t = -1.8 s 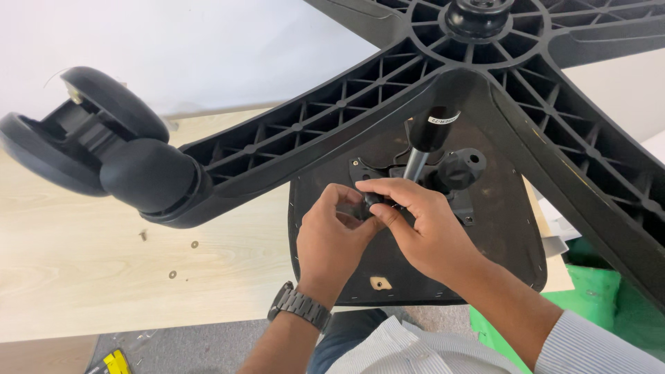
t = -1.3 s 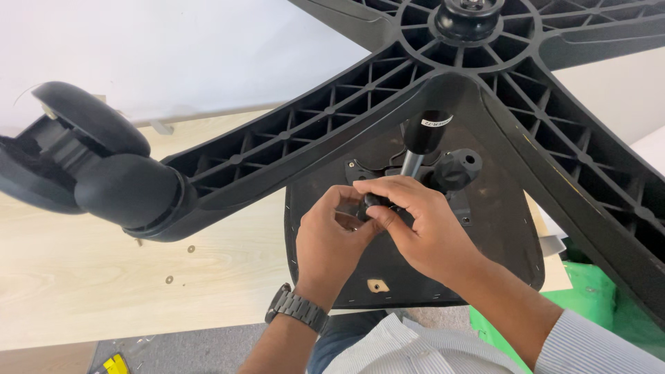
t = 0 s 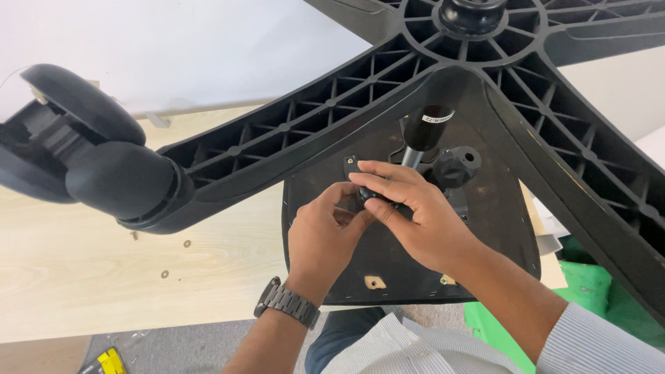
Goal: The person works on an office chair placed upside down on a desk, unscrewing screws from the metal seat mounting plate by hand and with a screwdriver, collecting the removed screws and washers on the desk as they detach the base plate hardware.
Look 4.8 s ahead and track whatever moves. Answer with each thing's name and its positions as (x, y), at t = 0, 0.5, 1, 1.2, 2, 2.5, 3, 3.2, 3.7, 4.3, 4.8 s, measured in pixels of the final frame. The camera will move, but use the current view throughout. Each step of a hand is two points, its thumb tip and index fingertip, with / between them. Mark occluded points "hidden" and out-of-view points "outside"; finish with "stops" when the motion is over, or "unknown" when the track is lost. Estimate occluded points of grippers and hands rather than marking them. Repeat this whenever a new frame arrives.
black-handled screwdriver: (366, 196) (360, 201) (364, 200) (363, 201) (360, 204) (362, 201) (365, 201) (363, 200) (362, 204) (359, 209) (362, 205)
left hand: (379, 211)/(360, 190) (376, 221)/(362, 195) (384, 222)/(360, 193) (377, 218)/(357, 196) (374, 221)/(352, 203) (380, 217)/(355, 203) (377, 215)/(360, 198) (384, 214)/(359, 198) (379, 216)/(357, 204) (377, 214)/(356, 209) (380, 220)/(364, 203)
right hand: (370, 206)/(354, 180) (373, 204)/(352, 185) (371, 205)/(355, 180) (370, 209)/(354, 184) (364, 214)/(350, 189) (365, 209)/(353, 184) (364, 209)/(354, 184) (369, 203)/(354, 182) (368, 212)/(352, 188) (362, 215)/(347, 193) (374, 209)/(356, 190)

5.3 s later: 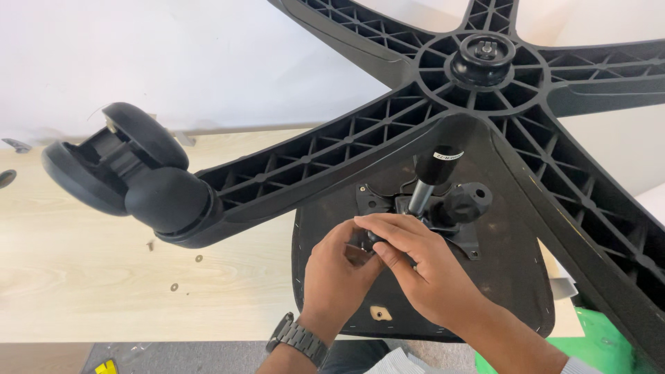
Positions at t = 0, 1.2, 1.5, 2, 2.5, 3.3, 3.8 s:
black-handled screwdriver: (371, 238) (367, 245) (371, 241) (374, 241) (381, 237) (385, 242) (382, 248)
left hand: (385, 252)/(370, 229) (380, 265)/(360, 233) (382, 285)/(364, 245) (369, 264)/(363, 251) (369, 267)/(362, 253) (365, 262)/(356, 255) (363, 260)/(357, 250)
right hand: (377, 247)/(359, 223) (371, 256)/(360, 232) (378, 248)/(361, 227) (374, 250)/(363, 229) (379, 248)/(374, 218) (389, 250)/(381, 223) (386, 262)/(378, 232)

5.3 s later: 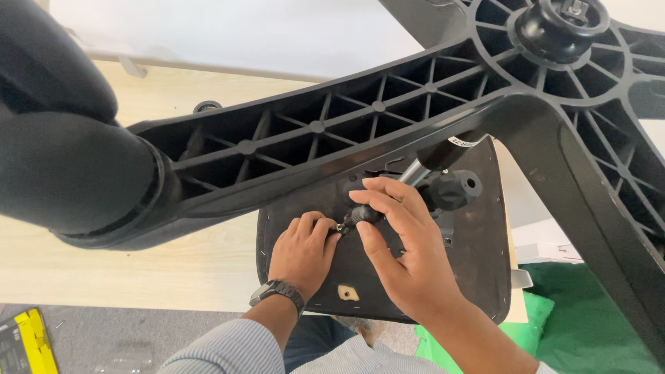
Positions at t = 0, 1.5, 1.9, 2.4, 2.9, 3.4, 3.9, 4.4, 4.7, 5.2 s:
black-handled screwdriver: (357, 216) (370, 215) (366, 217) (367, 220) (372, 218) (358, 212) (349, 209) (361, 207) stops
right hand: (361, 227)/(356, 196) (384, 232)/(381, 197) (379, 234)/(376, 202) (379, 239)/(376, 206) (385, 233)/(378, 201) (366, 230)/(361, 197) (355, 227)/(344, 200) (364, 224)/(355, 193) (361, 221)/(353, 190) (369, 217)/(365, 182)

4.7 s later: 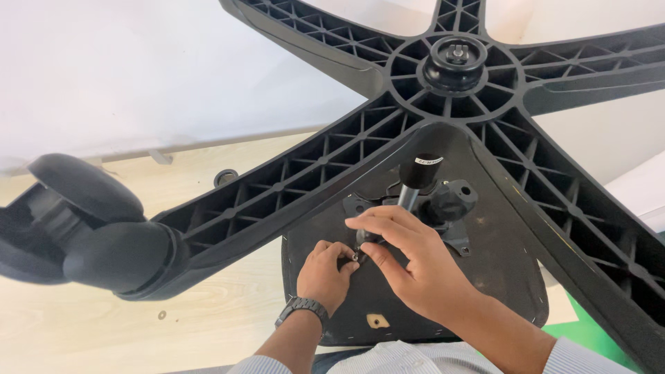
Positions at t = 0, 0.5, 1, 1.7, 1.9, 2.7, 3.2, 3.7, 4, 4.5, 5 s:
black-handled screwdriver: (364, 240) (366, 238) (368, 244) (365, 250) (367, 242) (360, 252) (355, 251) (359, 248) (356, 246) (357, 246) (353, 256)
right hand: (366, 251)/(353, 225) (373, 245)/(362, 216) (380, 247)/(371, 220) (360, 268)/(356, 232) (374, 249)/(367, 221) (354, 263)/(350, 239) (354, 259)/(344, 238) (355, 259)/(347, 235) (354, 263)/(345, 231) (352, 262)/(347, 231) (347, 269)/(338, 244)

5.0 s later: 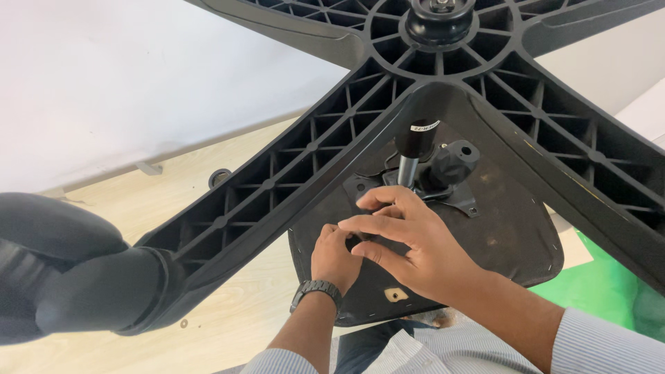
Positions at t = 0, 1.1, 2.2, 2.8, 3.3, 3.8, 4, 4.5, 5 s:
black-handled screwdriver: (363, 236) (379, 216) (441, 268) (410, 254) (415, 230) (400, 262) (393, 269) (382, 267) (361, 284)
silver screw: hidden (362, 228) (413, 246) stops
left hand: (361, 245)/(354, 234) (365, 233)/(357, 237) (400, 242)/(384, 235) (425, 248)/(395, 229) (413, 258)/(402, 230) (334, 291)/(314, 261) (332, 301)/(299, 269) (329, 305)/(317, 289) (338, 309)/(334, 293)
right hand: (359, 250)/(345, 227) (388, 225)/(375, 201) (437, 220)/(424, 217) (422, 204)/(416, 200) (402, 228)/(389, 241) (391, 251)/(391, 259) (382, 260)/(379, 264) (372, 264)/(367, 267) (350, 285)/(345, 282)

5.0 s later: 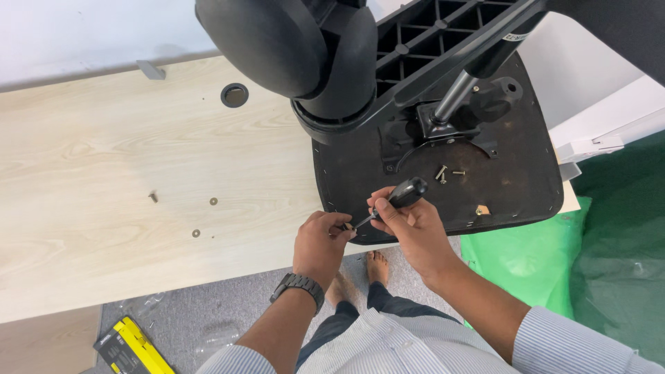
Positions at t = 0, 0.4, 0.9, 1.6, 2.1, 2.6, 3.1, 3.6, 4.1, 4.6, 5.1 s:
black-handled screwdriver: (390, 203) (377, 209) (359, 223) (366, 217) (366, 228) (367, 222) (373, 211) (371, 214) (369, 215) (354, 218) (359, 209)
right hand: (381, 201)/(371, 201) (362, 218)/(366, 215) (353, 237)/(354, 191) (358, 234)/(361, 204) (353, 246)/(349, 213) (364, 237)/(350, 209) (381, 216)/(367, 185) (377, 219)/(365, 191) (373, 220)/(360, 190) (362, 223)/(339, 213) (361, 214)/(342, 191)

